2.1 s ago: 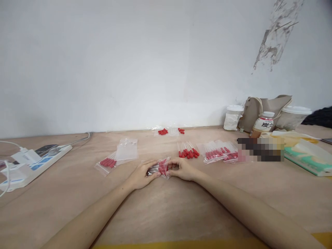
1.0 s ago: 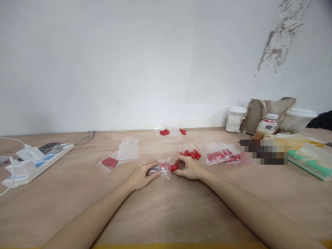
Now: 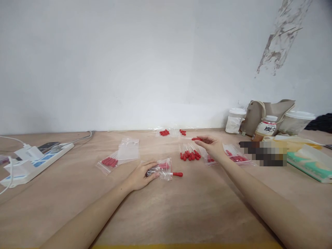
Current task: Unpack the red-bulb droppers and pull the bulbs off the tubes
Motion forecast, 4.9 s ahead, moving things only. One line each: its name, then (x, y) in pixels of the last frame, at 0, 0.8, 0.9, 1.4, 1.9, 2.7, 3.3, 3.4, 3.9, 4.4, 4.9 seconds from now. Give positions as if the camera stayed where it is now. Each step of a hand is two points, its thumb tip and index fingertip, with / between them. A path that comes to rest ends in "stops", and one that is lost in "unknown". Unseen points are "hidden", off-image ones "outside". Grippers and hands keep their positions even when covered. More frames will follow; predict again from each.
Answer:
small bunch of red-bulb droppers: (192, 140) (178, 151) (179, 151) (178, 152) (178, 152) hidden hidden hidden hidden hidden hidden
red-bulb dropper: (173, 174) (173, 174) (173, 174) (172, 175) (183, 164) (183, 153) hidden hidden hidden hidden hidden
small bunch of red-bulb droppers: hidden hidden hidden hidden hidden (160, 168) (160, 168) (160, 168) (160, 168) (162, 171) (168, 175)
left hand: (158, 174)/(160, 164) (158, 174)/(160, 164) (158, 174)/(160, 164) (158, 174)/(160, 163) (157, 174)/(159, 163) (175, 153)/(173, 149) (170, 151)/(168, 151) (164, 153)/(164, 152) (158, 175)/(163, 164) (158, 177)/(163, 165) (157, 179)/(163, 168)
right hand: (197, 141)/(197, 137) (175, 156)/(175, 159) (174, 157)/(175, 158) (179, 173)/(180, 169) (189, 167)/(189, 167) (184, 150)/(187, 153) (186, 152)/(186, 155) (181, 159)/(181, 160) (166, 173)/(168, 169) (167, 176)/(167, 170) (176, 172)/(175, 166)

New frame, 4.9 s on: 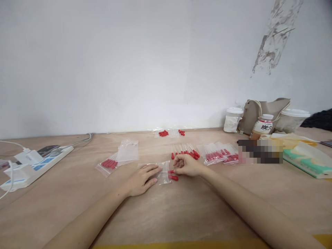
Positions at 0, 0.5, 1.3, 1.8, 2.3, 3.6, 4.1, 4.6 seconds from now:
clear zip bag for droppers: (157, 174) (156, 174) (156, 174) (156, 174) (157, 174) (129, 152) stops
clear zip bag for droppers: (110, 163) (110, 163) (110, 163) (110, 163) (110, 163) (110, 163) (112, 162) (122, 148)
small bunch of red-bulb droppers: (168, 175) (167, 175) (178, 158) (182, 153) (179, 152) hidden hidden hidden
left hand: (157, 179)/(163, 169) (157, 178)/(162, 167) (157, 179)/(161, 166) (157, 178)/(158, 166) (157, 176)/(157, 165) (123, 148)/(122, 146) (112, 163)/(105, 166) (128, 147)/(130, 148)
right hand: (176, 172)/(174, 167) (172, 175)/(172, 170) (186, 156)/(184, 153) (182, 148)/(177, 146) (174, 157)/(174, 155) (174, 164)/(171, 164) (165, 160)/(166, 159) (173, 168)/(173, 170)

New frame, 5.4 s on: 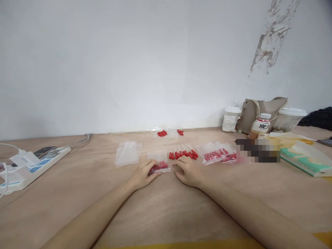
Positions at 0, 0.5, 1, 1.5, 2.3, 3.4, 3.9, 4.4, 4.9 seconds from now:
clear zip bag for droppers: (158, 163) (158, 162) (158, 161) (157, 161) (154, 163) (159, 171) stops
small bunch of red-bulb droppers: hidden hidden hidden hidden hidden hidden (163, 171) (167, 170) (173, 168)
right hand: (176, 170)/(173, 167) (169, 170)/(167, 172) (167, 170)/(166, 172) (165, 170)/(165, 172) (167, 171)/(163, 174) (170, 177)/(168, 167) (170, 177)/(167, 173) (173, 176)/(173, 172) (177, 174)/(175, 167)

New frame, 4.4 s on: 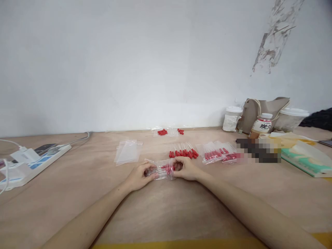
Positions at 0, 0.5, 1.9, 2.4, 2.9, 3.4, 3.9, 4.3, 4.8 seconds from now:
clear zip bag for droppers: (160, 169) (160, 170) (159, 170) (160, 170) (160, 170) (160, 170) (160, 170) (161, 176) (163, 177)
small bunch of red-bulb droppers: (167, 168) (173, 167) (181, 152) hidden hidden hidden hidden hidden hidden
red-bulb dropper: hidden hidden (165, 150) (151, 140) (156, 140) (168, 153) stops
pair of red-bulb droppers: hidden (161, 168) (161, 168) (161, 168) (161, 168) (161, 168) (161, 168) (164, 174) (166, 180)
left hand: (158, 174)/(157, 170) (157, 175)/(156, 170) (157, 175)/(156, 170) (152, 143)/(153, 139) (157, 141)/(157, 142) (168, 151)/(167, 157) (162, 159)/(163, 158) (160, 183)/(165, 170) (159, 186)/(163, 171)
right hand: (172, 175)/(173, 170) (177, 173)/(175, 166) (180, 155)/(180, 146) (182, 154)/(178, 151) (183, 151)/(180, 150) (180, 153)/(179, 151) (184, 155)/(183, 155) (171, 175)/(174, 173) (170, 185)/(170, 174)

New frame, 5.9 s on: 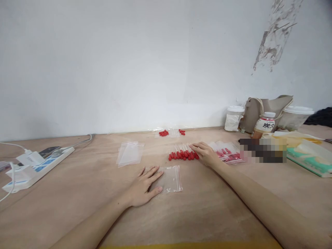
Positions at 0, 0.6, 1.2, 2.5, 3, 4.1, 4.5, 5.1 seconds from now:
clear zip bag for droppers: (165, 180) (165, 179) (163, 181) (125, 157) stops
clear zip bag for droppers: (214, 153) (214, 153) (214, 153) (227, 146) (184, 184) (182, 180) (182, 190) (183, 197)
right hand: (196, 149)/(188, 147) (194, 149)/(192, 144) (224, 146)/(229, 147) (229, 137)/(230, 138) (175, 193)/(180, 194) (171, 166)/(159, 167) (168, 168)/(166, 169) (169, 175)/(171, 172)

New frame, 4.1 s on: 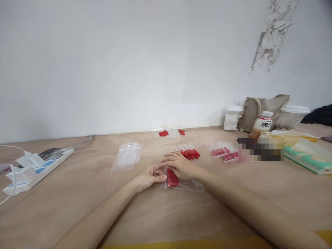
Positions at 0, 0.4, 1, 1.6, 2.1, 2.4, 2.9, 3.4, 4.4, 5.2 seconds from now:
clear zip bag for droppers: (183, 180) (182, 189) (184, 196) (186, 196) (184, 195) (182, 195) (181, 196) (179, 182) (178, 177) (179, 173)
left hand: (168, 178)/(170, 170) (168, 177)/(169, 178) (169, 177)/(167, 178) (170, 180)/(171, 178) (171, 180)/(168, 180) (172, 175)/(168, 178) (167, 173)/(166, 178) (162, 170)/(161, 174) (166, 182)/(169, 173) (172, 184)/(173, 176)
right hand: (171, 166)/(160, 167) (169, 168)/(166, 169) (169, 175)/(172, 171) (172, 172)/(167, 164) (171, 177)/(169, 175) (171, 173)/(170, 174) (170, 172)/(169, 173) (174, 169)/(171, 171) (186, 181)/(178, 172) (186, 178)/(186, 175)

